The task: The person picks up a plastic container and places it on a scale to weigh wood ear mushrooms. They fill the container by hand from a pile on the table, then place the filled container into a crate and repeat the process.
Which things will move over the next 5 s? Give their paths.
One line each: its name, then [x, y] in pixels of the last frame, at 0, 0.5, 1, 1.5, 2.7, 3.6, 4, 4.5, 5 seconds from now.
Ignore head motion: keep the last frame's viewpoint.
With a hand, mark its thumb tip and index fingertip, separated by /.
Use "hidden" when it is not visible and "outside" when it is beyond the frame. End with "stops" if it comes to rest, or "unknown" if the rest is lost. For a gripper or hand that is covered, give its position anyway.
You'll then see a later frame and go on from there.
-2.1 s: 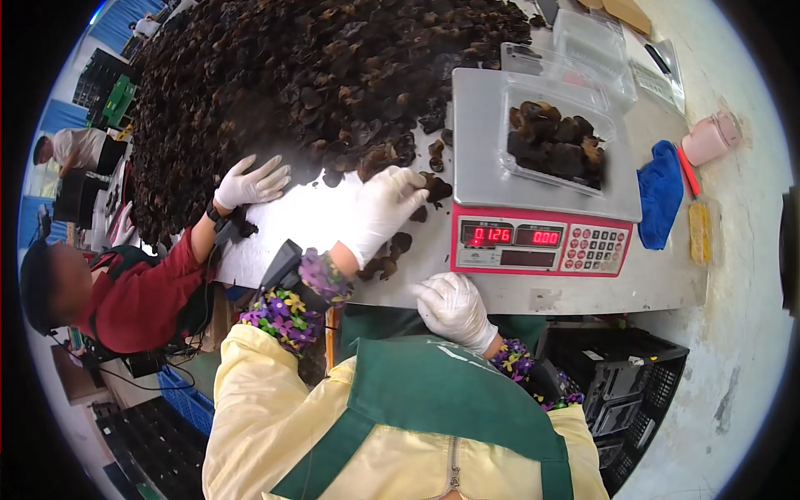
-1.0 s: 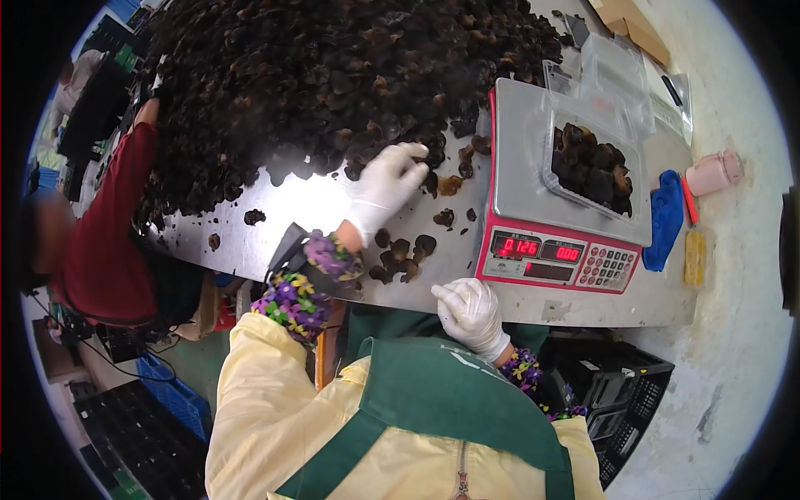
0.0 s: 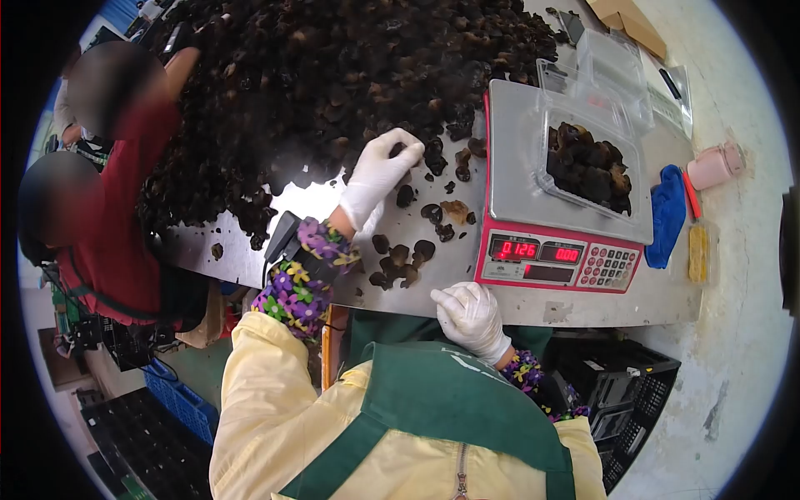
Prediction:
handful of wood ear mushrooms: hidden hidden hidden [267, 212] [544, 119] [581, 148] hidden hidden hidden
left hand: [420, 156]/[414, 146] [442, 171]/[433, 156] [331, 203]/[342, 193] [271, 224]/[257, 200] [537, 122]/[548, 106] [402, 154]/[400, 117] [289, 249]/[274, 233] [297, 214]/[294, 201] [361, 220]/[356, 208]

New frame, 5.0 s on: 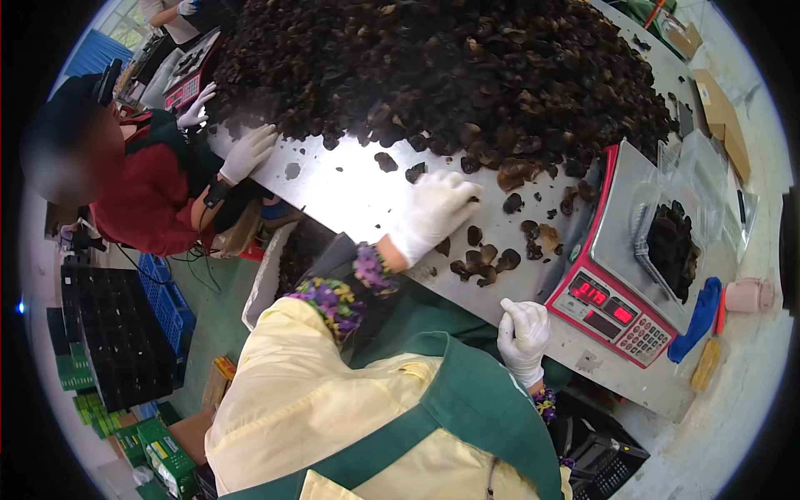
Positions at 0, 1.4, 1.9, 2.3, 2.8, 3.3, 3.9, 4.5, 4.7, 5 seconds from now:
bunch of small mushroom scraps: [482, 261] [534, 244] [554, 259] [501, 258] hidden hidden hidden hidden hidden hidden
large brown wood ear mushroom: [518, 175] [518, 175] [518, 175] [518, 175] [518, 175] [530, 179] [461, 240] hidden hidden hidden
left hand: [468, 207]/[469, 193] [541, 259]/[552, 203] [558, 276]/[573, 244] [511, 265]/[516, 256] [299, 236]/[292, 221] [534, 205]/[537, 175] [471, 237]/[464, 236] [477, 282]/[482, 244] [487, 295]/[492, 243] [409, 235]/[403, 210]

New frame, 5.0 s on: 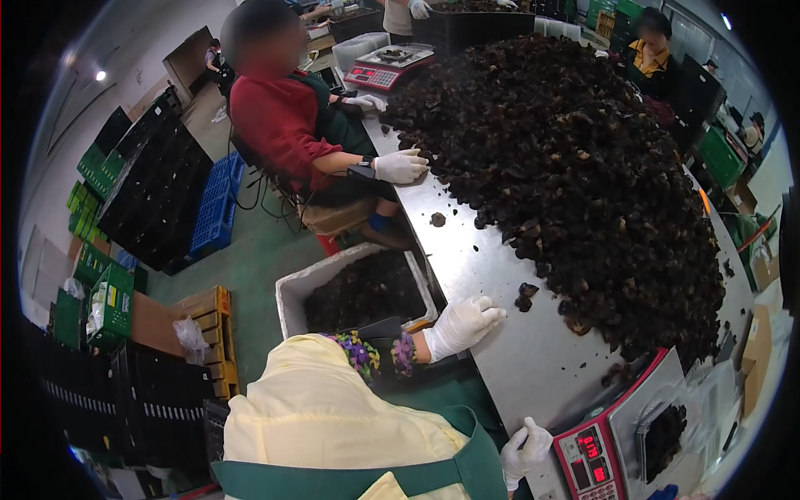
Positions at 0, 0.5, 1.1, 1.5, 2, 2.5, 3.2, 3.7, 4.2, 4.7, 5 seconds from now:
clear plastic clamshell container: [664, 440] [664, 440] [664, 440] [656, 434] [667, 441] [655, 453] [630, 467] [624, 473] [641, 432] stops
left hand: [495, 331]/[504, 311] [569, 336]/[569, 342] [648, 387]/[651, 383] [665, 407]/[666, 391] [662, 411]/[658, 397] [632, 441]/[637, 432] [599, 456]/[609, 451] [601, 460]/[607, 454] [610, 425]/[619, 417] [613, 425]/[619, 416] [609, 433]/[616, 422]
right hand: [528, 429]/[529, 420] outside/[601, 495] outside [699, 446]/[696, 436] [673, 477]/[684, 468] [634, 499]/[633, 498] outside outside [628, 483]/[625, 485] stops

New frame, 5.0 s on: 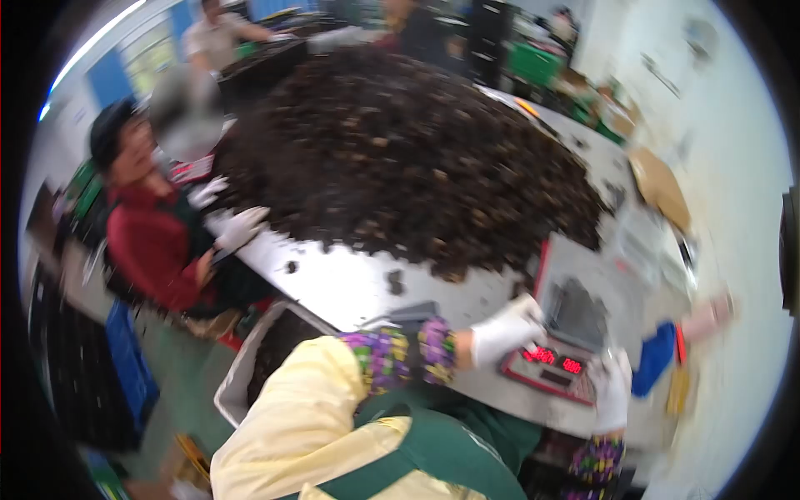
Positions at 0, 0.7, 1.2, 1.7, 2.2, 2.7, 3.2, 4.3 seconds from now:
clear plastic clamshell container: [576, 314] [611, 435] outside outside hidden hidden hidden hidden
clear plastic clamshell container: [640, 240] [640, 240] [640, 240] [640, 240] [640, 240] [634, 245] [687, 271] [577, 287]
left hand: [541, 333]/[539, 321] [520, 371]/[526, 356] [416, 294]/[415, 281] [398, 295]/[398, 283] [409, 318]/[407, 310] [413, 322]/[410, 315] [413, 320]/[409, 317] [456, 287]/[463, 278]
right hand: [607, 356]/[608, 355] [619, 456]/[620, 445] outside outside [699, 383]/[704, 371] [639, 282]/[639, 272] [709, 290]/[707, 284] [448, 348]/[454, 318]

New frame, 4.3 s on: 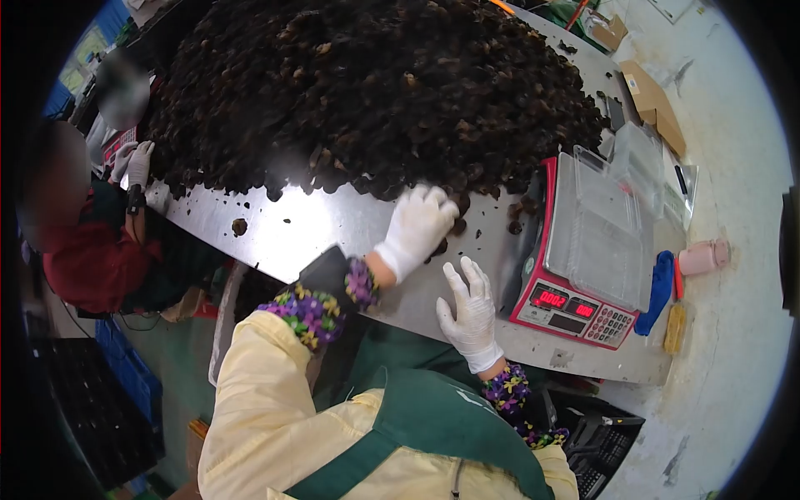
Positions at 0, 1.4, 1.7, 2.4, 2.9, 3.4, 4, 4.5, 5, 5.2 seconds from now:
bunch of dark wood ear mushrooms: [448, 219] [430, 236] [430, 236] [424, 273] [416, 270] [411, 266] [411, 266] [397, 254] [387, 250] [387, 250]
left hand: [446, 223]/[453, 211] [258, 271]/[249, 266] [333, 264]/[322, 244] [421, 267]/[419, 239] [408, 237]/[409, 225] [431, 173]/[432, 164] [397, 183]/[395, 156] [367, 236]/[368, 218] [346, 166]/[344, 148] [363, 204]/[364, 197]
right hand: [444, 300]/[448, 266] [460, 295]/[463, 272] [466, 257]/[470, 225] [436, 287]/[449, 247] [434, 293]/[436, 262] stops

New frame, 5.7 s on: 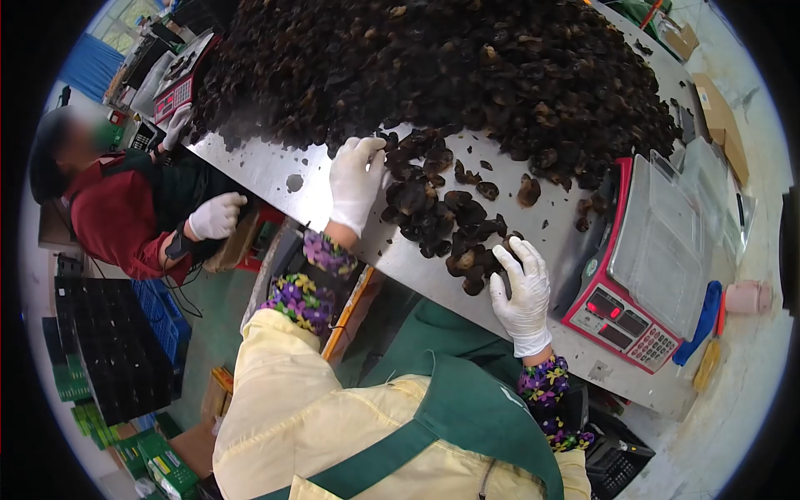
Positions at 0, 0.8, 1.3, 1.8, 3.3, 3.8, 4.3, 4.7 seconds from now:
left hand: [384, 155]/[383, 146] [337, 177]/[336, 165] [437, 125]/[436, 122] [294, 208]/[288, 196] [436, 154]/[433, 137] [399, 201]/[409, 194] [393, 136]/[395, 123] [417, 147]/[424, 134]

